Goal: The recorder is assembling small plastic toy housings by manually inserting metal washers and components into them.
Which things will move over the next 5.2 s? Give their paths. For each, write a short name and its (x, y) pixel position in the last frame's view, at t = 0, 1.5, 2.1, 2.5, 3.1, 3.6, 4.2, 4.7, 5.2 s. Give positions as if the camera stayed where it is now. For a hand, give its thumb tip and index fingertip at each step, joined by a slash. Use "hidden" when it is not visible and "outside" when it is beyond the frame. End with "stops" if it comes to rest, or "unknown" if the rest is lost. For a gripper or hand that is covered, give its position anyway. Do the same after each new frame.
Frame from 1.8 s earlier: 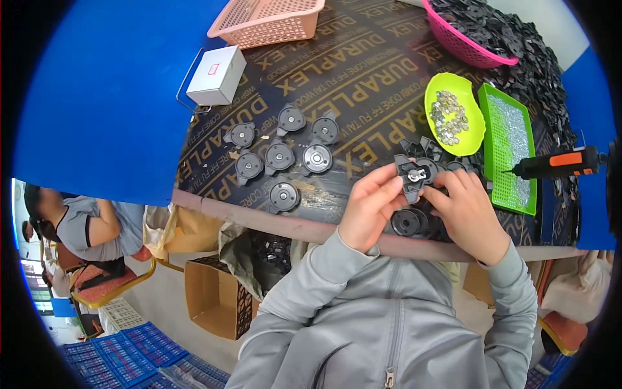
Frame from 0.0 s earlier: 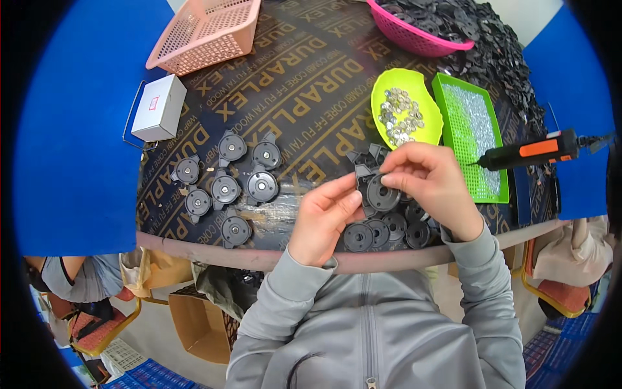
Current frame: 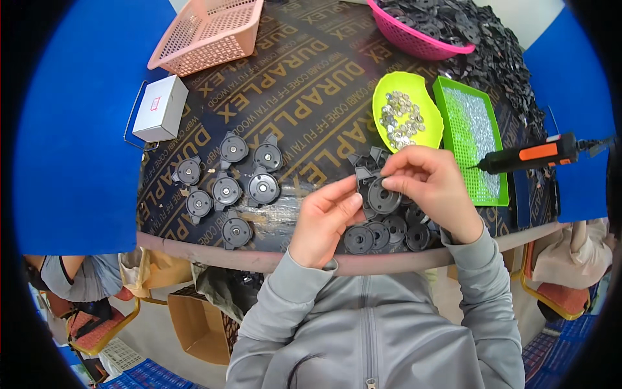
black plastic housing: (369, 187) (264, 122) stops
round black plastic cover: (384, 195) (265, 123) stops
black plastic housing: hidden (365, 161) (364, 164) (362, 174) (361, 198) (370, 202) (369, 205) (370, 206) (365, 198)
small metal washer: hidden hidden hidden hidden (400, 131) (390, 163) (374, 206) (373, 206) (366, 197)
left hand: (357, 196)/(361, 175) (334, 189)/(339, 182) (358, 166)/(347, 157) (344, 168)/(339, 160) (348, 197)/(360, 182) (359, 205)/(366, 187) (359, 209)/(364, 190) (358, 207)/(363, 189) (348, 197)/(356, 181)
right hand: (387, 184)/(387, 175) (283, 98)/(283, 78) (434, 150)/(433, 139) (401, 125)/(401, 121) (408, 132)/(409, 128) (391, 209)/(385, 200) (395, 224)/(383, 208) (395, 222)/(383, 207) (404, 193)/(404, 175)

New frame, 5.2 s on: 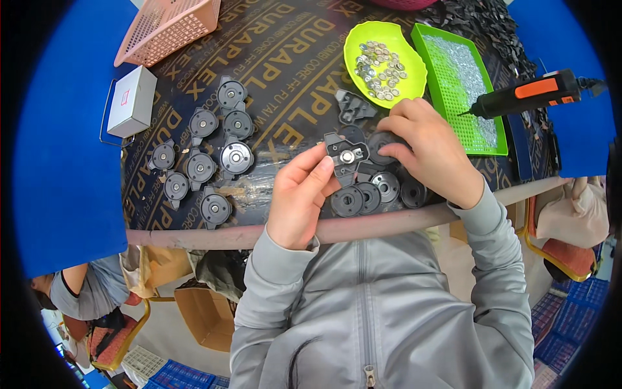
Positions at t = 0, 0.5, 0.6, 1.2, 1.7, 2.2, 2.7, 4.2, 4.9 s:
black plastic housing: (346, 157) (348, 157) (347, 159) (351, 161) (353, 166) (357, 168) (360, 172) (257, 86) (257, 86)
round black plastic cover: (383, 148) (408, 159) (406, 152) (423, 159) (373, 171) (364, 170) (366, 173) (258, 85) (258, 85)
left hand: (328, 158)/(336, 141) (331, 159)/(341, 139) (328, 161)/(338, 141) (332, 163)/(338, 142) (338, 168)/(340, 141) (339, 168)/(346, 147) (344, 168)/(353, 153) (348, 103)/(347, 88) (359, 128)/(359, 109)
right hand: (391, 150)/(388, 130) (420, 178)/(418, 179) (421, 170)/(420, 170) (426, 161)/(428, 145) (383, 165)/(388, 156) (368, 160)/(377, 153) (369, 158)/(381, 157) (398, 70)/(391, 63) (388, 94)/(389, 94)

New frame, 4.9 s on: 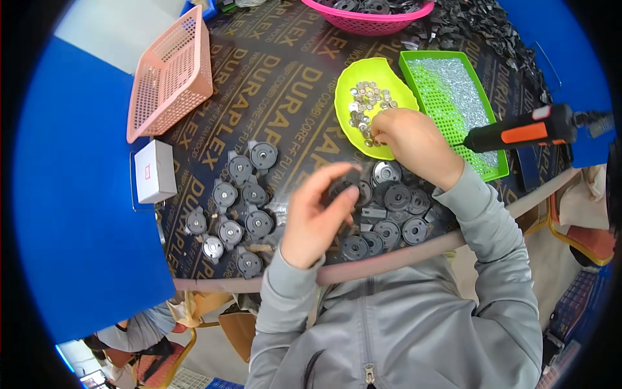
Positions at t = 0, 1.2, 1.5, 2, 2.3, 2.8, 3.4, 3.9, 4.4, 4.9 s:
black plastic housing: (344, 185) (348, 176) (352, 184) (348, 192) (348, 195) (347, 198) (334, 208) (346, 211) (347, 215) (348, 218)
small metal washer: hidden (383, 124) (357, 169) (352, 186) (349, 197) (348, 198) (336, 205) hidden hidden hidden
round black plastic cover: (362, 193) (362, 193) hidden hidden hidden hidden (361, 185) (355, 210) (354, 215) (354, 217)
left hand: (354, 191)/(353, 171) (328, 171)/(346, 162) (331, 185)/(345, 170) (327, 189)/(341, 178) (332, 193)/(340, 180) (331, 196)/(339, 184) (317, 213)/(323, 199) (331, 214)/(338, 197) (333, 217)/(342, 198) (337, 218)/(345, 199)
right hand: (384, 138)/(385, 136) (390, 122)/(391, 119) (369, 160)/(363, 158) (367, 187)/(357, 189) (371, 198)/(359, 196) (376, 199)/(359, 198) (378, 188)/(374, 182) (381, 222)/(369, 220) (381, 229)/(367, 221) (381, 227)/(366, 225)

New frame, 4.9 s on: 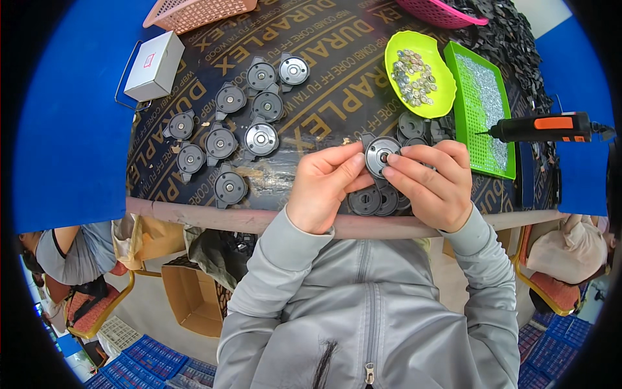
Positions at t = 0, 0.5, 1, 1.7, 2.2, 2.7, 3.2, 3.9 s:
black plastic housing: (375, 158) (379, 157) (374, 155) (297, 99) stops
round black plastic cover: (384, 157) (388, 157) (382, 157) (296, 99) (301, 97) stops
black plastic housing: (390, 169) (390, 169) (390, 169) (390, 169) (390, 169) (382, 167) (378, 157) (372, 140)
left hand: (359, 157)/(370, 142) (359, 155)/(370, 142) (368, 164)/(370, 142) (328, 157)/(334, 153) (384, 151)/(384, 133) (376, 177)/(387, 151) (359, 146)/(382, 136) (379, 150)/(376, 125)
right hand: (405, 179)/(393, 169) (408, 183)/(400, 167) (399, 184)/(389, 172) (303, 96)/(311, 85) (479, 124)/(474, 113) (429, 92)/(424, 84) (408, 89)/(407, 83) (420, 90)/(419, 85)

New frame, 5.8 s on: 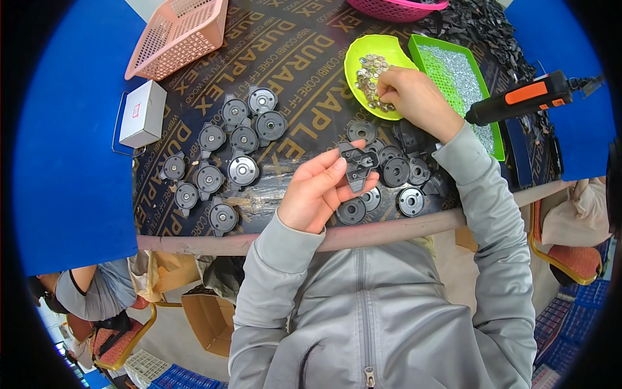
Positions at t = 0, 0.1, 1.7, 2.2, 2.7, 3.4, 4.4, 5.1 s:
black plastic housing: hidden hidden hidden (334, 151) (330, 151) (346, 158) (348, 160) (348, 154)
small metal washer: hidden hidden (364, 166) (335, 148) (332, 149) (349, 157) hidden hidden
round black plastic cover: (362, 133) (362, 133) (362, 133) (362, 133) (378, 135) (411, 140) (361, 157) (354, 156)
right hand: (388, 95)/(389, 92) (388, 95)/(389, 92) (387, 183)/(376, 167) (405, 119)/(396, 108) (371, 138)/(367, 123) (421, 150)/(426, 134) (365, 147)/(365, 137) (358, 146)/(348, 132)

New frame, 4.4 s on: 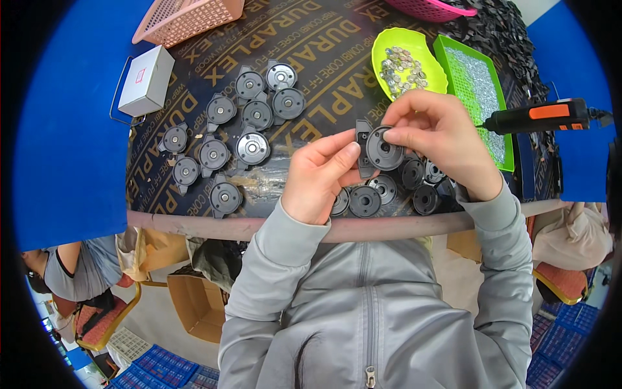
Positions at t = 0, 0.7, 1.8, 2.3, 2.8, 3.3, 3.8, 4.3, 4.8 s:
black plastic housing: (368, 149) (368, 143) (309, 76) stops
round black plastic cover: (385, 148) (375, 146) (310, 76) stops
black plastic housing: hidden hidden (443, 145) (423, 146) (370, 161) (363, 156) (376, 157) stops
small metal washer: hidden hidden hidden hidden hidden hidden (406, 125) (383, 160) (379, 159)
left hand: (353, 144)/(364, 129) (361, 153)/(360, 128) (366, 212)/(361, 157) (409, 196)/(411, 146) (374, 167)/(381, 145) (350, 147)/(365, 132) (357, 150)/(373, 137) (365, 157)/(381, 142) (362, 155)/(378, 142)
right hand: (390, 138)/(391, 128) (380, 136)/(372, 120) (469, 163)/(468, 151) (429, 149)/(432, 140) (425, 86)/(419, 82) (409, 82)/(410, 79) (414, 122)/(412, 116) (396, 175)/(394, 162) (423, 163)/(415, 153)

